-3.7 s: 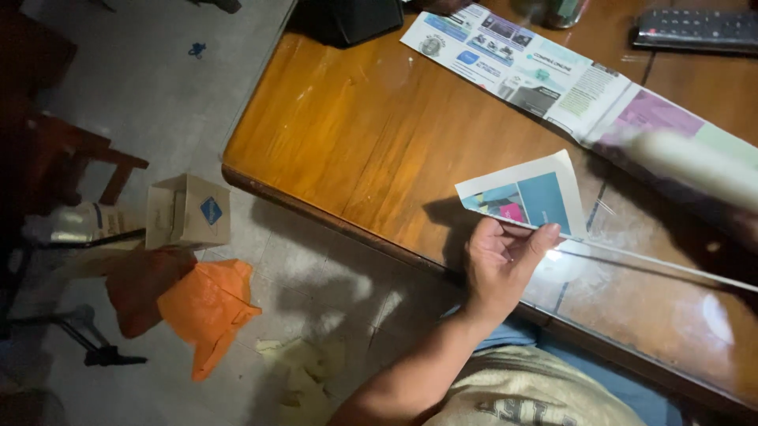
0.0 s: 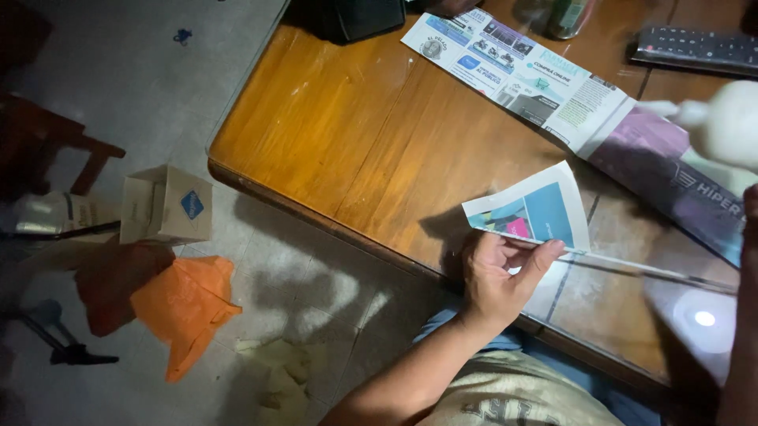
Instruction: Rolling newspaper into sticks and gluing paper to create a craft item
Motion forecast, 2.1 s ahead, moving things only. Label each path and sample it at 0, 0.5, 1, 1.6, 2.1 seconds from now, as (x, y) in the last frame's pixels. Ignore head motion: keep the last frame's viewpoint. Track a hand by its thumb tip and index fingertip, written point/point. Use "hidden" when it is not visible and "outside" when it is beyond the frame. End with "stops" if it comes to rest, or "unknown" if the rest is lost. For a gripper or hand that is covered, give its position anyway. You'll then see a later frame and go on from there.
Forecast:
partly rolled newspaper stick: (550, 239) (540, 236) (531, 231) (528, 227) (529, 225)
left hand: (554, 247)/(536, 232) (543, 243)/(524, 219) (540, 236)/(530, 223) (532, 229)/(522, 227) (529, 228)/(516, 228)

